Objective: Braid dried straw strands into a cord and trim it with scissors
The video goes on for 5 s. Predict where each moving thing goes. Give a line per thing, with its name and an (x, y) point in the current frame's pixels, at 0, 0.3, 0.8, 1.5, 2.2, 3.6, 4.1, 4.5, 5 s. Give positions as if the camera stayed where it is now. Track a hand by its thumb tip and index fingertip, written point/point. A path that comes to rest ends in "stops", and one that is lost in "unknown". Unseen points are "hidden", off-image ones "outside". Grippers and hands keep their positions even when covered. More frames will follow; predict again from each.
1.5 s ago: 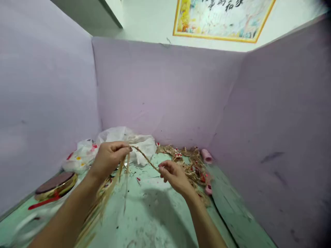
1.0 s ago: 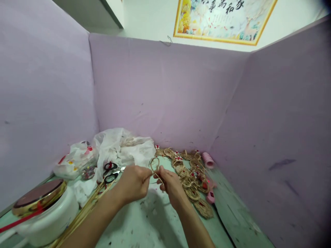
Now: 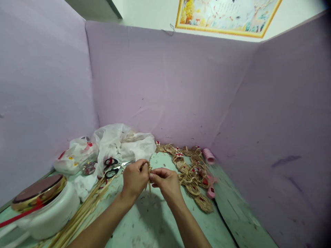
braided straw cord: (149, 174) (151, 177) (158, 173) (156, 165) (156, 169) (158, 167) stops
left hand: (146, 165)/(149, 168) (149, 166)/(152, 171) (153, 178)/(153, 184) (154, 168)/(154, 168) (154, 165)/(152, 166) (158, 169)/(155, 169) (157, 171)/(157, 172) (156, 170)/(155, 170) (160, 169)/(158, 172)
right hand: (149, 175)/(151, 176) (150, 178)/(152, 181) (164, 173)/(163, 174) (160, 161)/(157, 162) (159, 163)/(156, 163) (162, 165)/(161, 166) (164, 174)/(162, 175) (159, 167)/(158, 170) (159, 172)/(158, 169)

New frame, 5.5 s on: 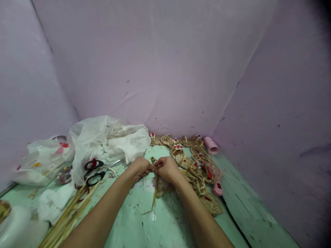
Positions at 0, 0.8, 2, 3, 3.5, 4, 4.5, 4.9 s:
left hand: (154, 168)/(153, 171) (151, 169)/(149, 169) (148, 171)/(148, 172) (156, 176)/(155, 176) (153, 169)/(153, 172) (153, 170)/(151, 170) (152, 169)/(148, 170) (150, 171)/(147, 172)
right hand: (157, 172)/(154, 168) (154, 166)/(153, 170) (155, 169)/(156, 171) (156, 170)/(156, 170) (154, 169)/(155, 172) (157, 171)/(157, 172) (159, 163)/(156, 164) (153, 169)/(154, 171)

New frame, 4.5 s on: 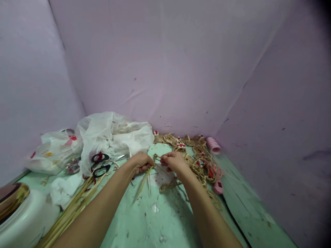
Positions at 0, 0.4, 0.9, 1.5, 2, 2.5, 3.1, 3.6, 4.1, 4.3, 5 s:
bundle of dried straw: (76, 207) (76, 207) (76, 207) (76, 207) (76, 207) (56, 238) (80, 224) (78, 227) (74, 232) (97, 185) (97, 185)
flat straw strand: hidden hidden hidden hidden hidden hidden hidden hidden hidden (74, 222) (140, 195)
left hand: (155, 164)/(151, 165) (153, 166)/(151, 167) (131, 161)/(132, 162) (96, 180)/(99, 176) (99, 181)/(99, 182) outside (92, 197)/(94, 201) (89, 208)/(91, 209) (90, 208)/(93, 208) (99, 194)/(96, 199) (150, 169)/(150, 170)
right hand: (162, 159)/(160, 160) (156, 165)/(157, 166) (157, 166)/(157, 167) (156, 167)/(158, 170) (156, 168)/(158, 169) (156, 168)/(158, 170) (156, 168)/(158, 171) (156, 167)/(158, 170) (156, 167)/(158, 170) (157, 167)/(158, 170) (157, 166)/(157, 167)

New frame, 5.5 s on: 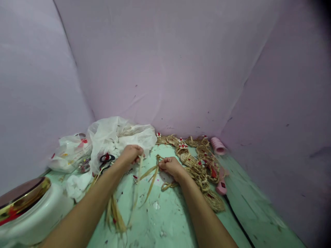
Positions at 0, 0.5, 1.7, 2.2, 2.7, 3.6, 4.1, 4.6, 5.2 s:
bundle of dried straw: (112, 207) (112, 207) (112, 207) (112, 207) (112, 207) (99, 194) (93, 197) stops
flat straw strand: (137, 189) (130, 191) (149, 203) (147, 201) (151, 200) (169, 183) (173, 184) (175, 193) (176, 191)
left hand: (143, 153)/(143, 155) (155, 169)/(153, 170) (156, 167)/(157, 168) (157, 167)/(158, 168) (158, 169)/(160, 167) (103, 228)/(103, 230) (161, 165)/(161, 165) (158, 170)/(155, 167) unknown

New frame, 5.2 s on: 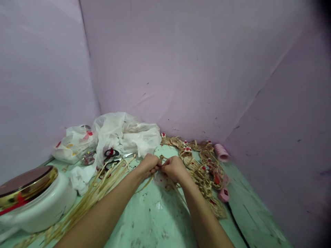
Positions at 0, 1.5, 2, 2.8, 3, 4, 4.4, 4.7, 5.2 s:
braided straw cord: (161, 164) (167, 163) (162, 165) stops
flat straw strand: (178, 193) hidden (172, 183) (161, 190) (147, 181) (142, 192) stops
right hand: (164, 170)/(162, 172) (162, 168)/(166, 167) (163, 169)/(163, 168) (162, 172)/(161, 174) (164, 163)/(164, 162) (162, 169)/(164, 170) stops

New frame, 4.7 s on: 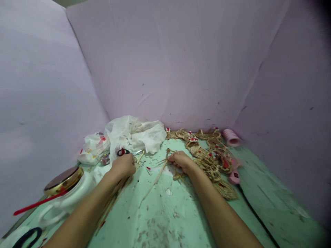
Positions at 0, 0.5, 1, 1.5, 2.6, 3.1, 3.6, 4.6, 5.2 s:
flat straw strand: (154, 183) (154, 183) (155, 182) (160, 176) (152, 179) (152, 180) hidden hidden hidden
long straw strand: hidden (124, 182) (127, 182) (146, 173) (155, 181) (161, 191) (166, 192) (186, 192) (185, 183)
left hand: (131, 169)/(132, 169) (134, 165)/(137, 165) (143, 158)/(145, 160) (164, 159)/(167, 161) (168, 158)/(165, 155) (168, 159)/(167, 160) (168, 161)/(165, 161) (164, 160)/(161, 159) (165, 161)/(162, 160)
right hand: (169, 161)/(171, 162) (169, 161)/(171, 162) (169, 161)/(171, 162) (170, 160)/(171, 161) (169, 161)/(168, 161) (170, 159)/(170, 159) (170, 160)/(170, 160) (169, 167)/(167, 167) (166, 158)/(167, 159)

